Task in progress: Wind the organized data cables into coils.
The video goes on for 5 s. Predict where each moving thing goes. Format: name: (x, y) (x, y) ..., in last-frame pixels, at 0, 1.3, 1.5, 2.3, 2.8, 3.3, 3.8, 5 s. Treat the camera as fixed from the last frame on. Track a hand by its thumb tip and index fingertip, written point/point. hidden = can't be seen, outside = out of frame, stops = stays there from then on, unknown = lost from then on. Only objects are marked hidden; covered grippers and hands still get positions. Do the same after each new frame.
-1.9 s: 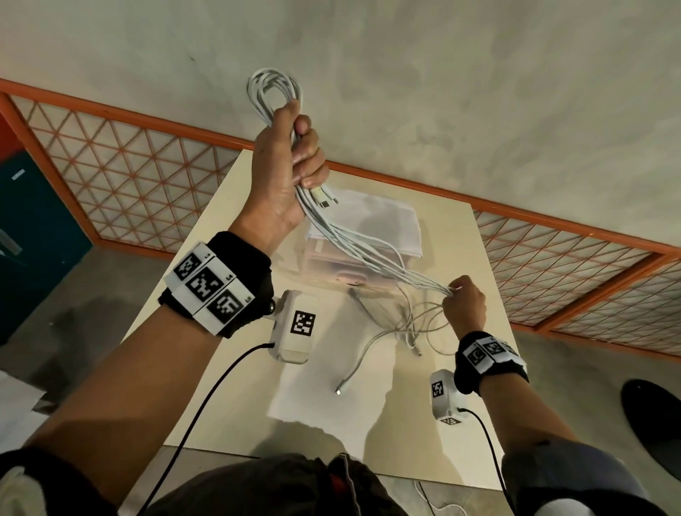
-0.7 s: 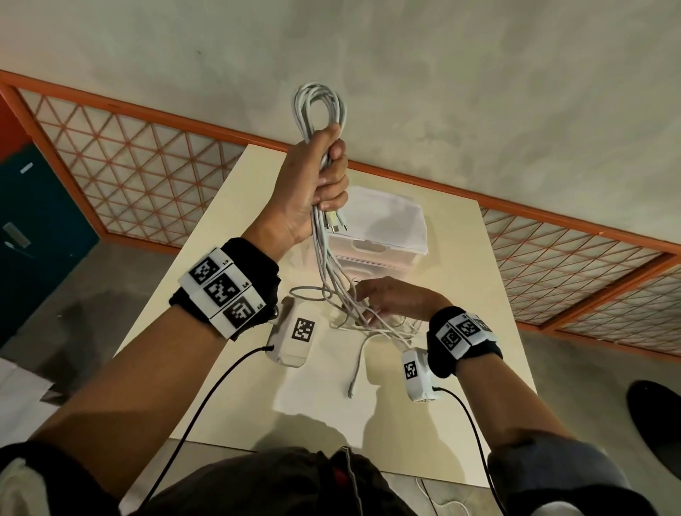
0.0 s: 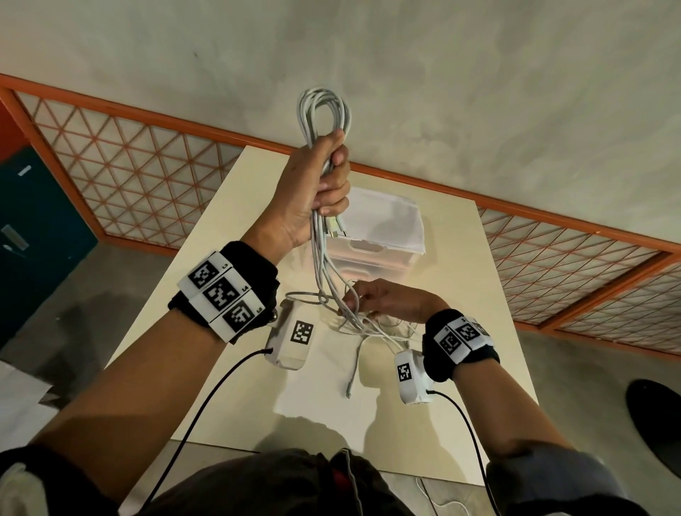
bundle of white data cables: (320, 221) (331, 258) (322, 251) (308, 273) (303, 278) (296, 267) (301, 262) (350, 236)
left hand: (343, 132)/(337, 163) (371, 204)/(357, 230) (366, 206)/(349, 229) (353, 241)/(332, 259) (355, 228)/(337, 251) (344, 216)/(326, 235) (351, 202)/(334, 226) (366, 213)/(348, 236)
right hand: (350, 309)/(342, 308) (426, 209)/(418, 218) (453, 216)/(442, 224) (408, 237)/(410, 253) (357, 367)/(368, 355) (395, 319)/(394, 316) (368, 335)/(368, 288) (366, 221)/(374, 244)

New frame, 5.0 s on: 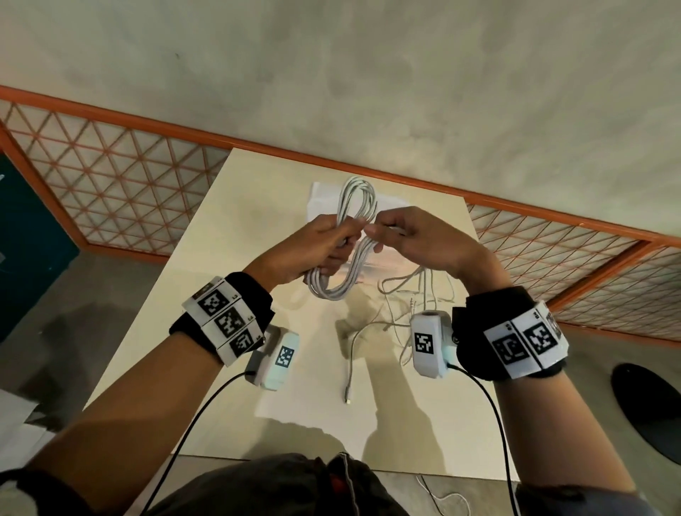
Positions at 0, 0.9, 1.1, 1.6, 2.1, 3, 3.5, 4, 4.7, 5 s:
bundle of white data cables: (349, 239) (351, 242) (351, 248) (362, 267) (363, 276) (340, 238) (343, 243) (362, 268) (364, 259) (346, 229)
left hand: (364, 216)/(347, 240) (359, 216)/(365, 243) (364, 226)/(369, 248) (374, 232)/(376, 279) (387, 264)/(365, 290) (354, 218)/(354, 245) (358, 213)/(370, 247) (393, 253)/(388, 280) (367, 207)/(393, 258) (333, 177)/(366, 222)
right hand: (364, 224)/(374, 247) (356, 215)/(365, 226) (355, 221)/(368, 224) (382, 209)/(394, 186) (372, 203)/(392, 214) (367, 220)/(353, 236) (361, 217)/(343, 236) (373, 201)/(354, 215) (398, 181)/(376, 204) (327, 282)/(328, 264)

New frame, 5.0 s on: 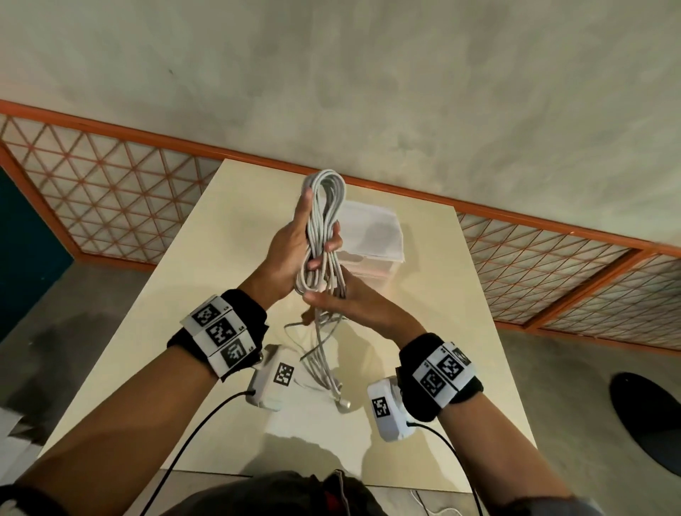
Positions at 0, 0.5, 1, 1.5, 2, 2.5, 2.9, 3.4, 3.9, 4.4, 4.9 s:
bundle of white data cables: (321, 239) (293, 222) (291, 221) (264, 216) (285, 211) (271, 202) (276, 206) (277, 212) (287, 208) (300, 207) (282, 207)
left hand: (307, 188)/(341, 232) (282, 187)/(311, 218) (288, 193)/(293, 204) (237, 174)/(260, 190) (267, 169)/(289, 190) (251, 157)/(278, 182) (256, 162)/(282, 187) (260, 170)/(285, 195) (269, 160)/(294, 189) (295, 173)/(312, 195) (275, 177)/(293, 198)
right hand: (302, 292)/(307, 273) (322, 263)/(326, 273) (294, 271)/(295, 251) (315, 279)/(308, 283) (349, 293)/(352, 282) (349, 280)/(351, 288) (362, 292)/(370, 298) (371, 299)/(371, 297) (366, 316)/(372, 336) (308, 265)/(311, 256) (291, 258)/(297, 241)

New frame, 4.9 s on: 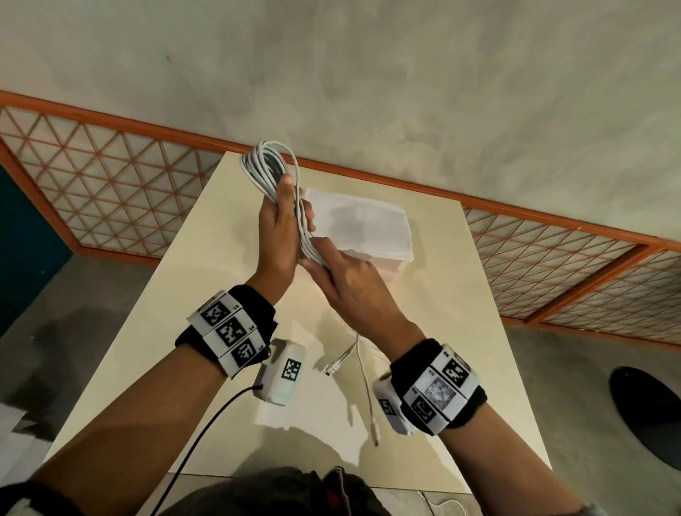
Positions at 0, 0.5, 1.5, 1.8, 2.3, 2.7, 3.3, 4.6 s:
bundle of white data cables: (293, 207) (279, 209) (306, 230) (343, 248) (349, 267) (357, 273) (293, 207) (356, 241)
left hand: (285, 176)/(304, 198) (264, 169)/(283, 189) (321, 191)/(324, 220) (363, 221)/(350, 260) (381, 245)/(379, 273) (396, 267)/(376, 288) (291, 180)/(306, 206) (370, 221)/(392, 245)
right hand: (303, 262)/(307, 243) (318, 293)/(315, 266) (360, 290)/(356, 297) (374, 183)/(358, 177) (369, 200)/(369, 218) (373, 195)/(379, 232) (332, 260)/(335, 291) (371, 243)/(374, 235)

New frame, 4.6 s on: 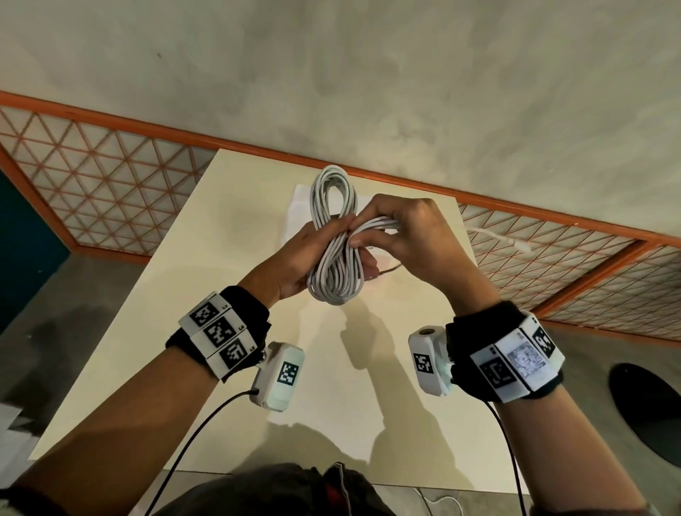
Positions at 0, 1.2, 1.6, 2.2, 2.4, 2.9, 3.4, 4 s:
bundle of white data cables: (336, 236) (341, 283) (341, 295) (334, 269) (336, 274) (328, 277) (323, 285) (332, 268)
left hand: (351, 215)/(374, 240) (351, 245)/(348, 288) (376, 268)/(357, 301) (345, 247)/(342, 272) (355, 253)/(354, 275) (347, 265)/(354, 275) (340, 280)/(356, 275) (350, 255)/(356, 266)
right hand: (350, 238)/(354, 229) (354, 225)/(376, 254) (353, 235)/(377, 231) (378, 235)/(371, 232) (370, 233)/(365, 227) (352, 258)/(346, 232) (345, 266)/(345, 248) (316, 284)/(310, 277)

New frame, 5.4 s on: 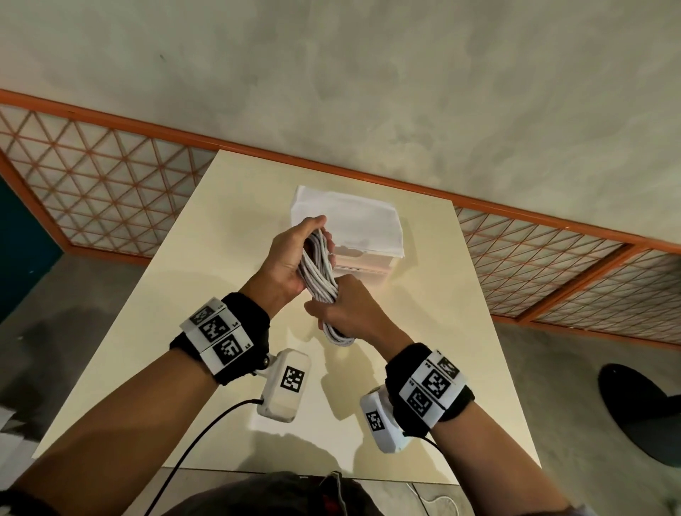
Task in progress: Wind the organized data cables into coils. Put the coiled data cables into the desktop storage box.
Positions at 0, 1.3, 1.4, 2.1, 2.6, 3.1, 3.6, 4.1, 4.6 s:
bundle of white data cables: (323, 283) (342, 311) (345, 313) (366, 318) (379, 315) (347, 281) (346, 287) (352, 287) (343, 284)
clear plastic storage box drawer: (356, 277) (356, 277) (356, 277) (356, 277) (347, 266) (333, 283) (334, 280) stops
left hand: (327, 218)/(326, 234) (350, 239)/(336, 262) (347, 240)/(338, 263) (311, 265)/(332, 280) (320, 268)/(340, 282) (313, 294)/(336, 309) (314, 300)/(337, 312) (317, 299)/(338, 311) (319, 295)/(340, 307)
right hand: (309, 306)/(323, 314) (328, 338)/(337, 334) (326, 340)/(333, 335) (353, 307)/(363, 335) (367, 307)/(377, 331) (332, 281)/(350, 301) (328, 284)/(344, 304) (337, 269)/(341, 290) (336, 274)/(351, 268)

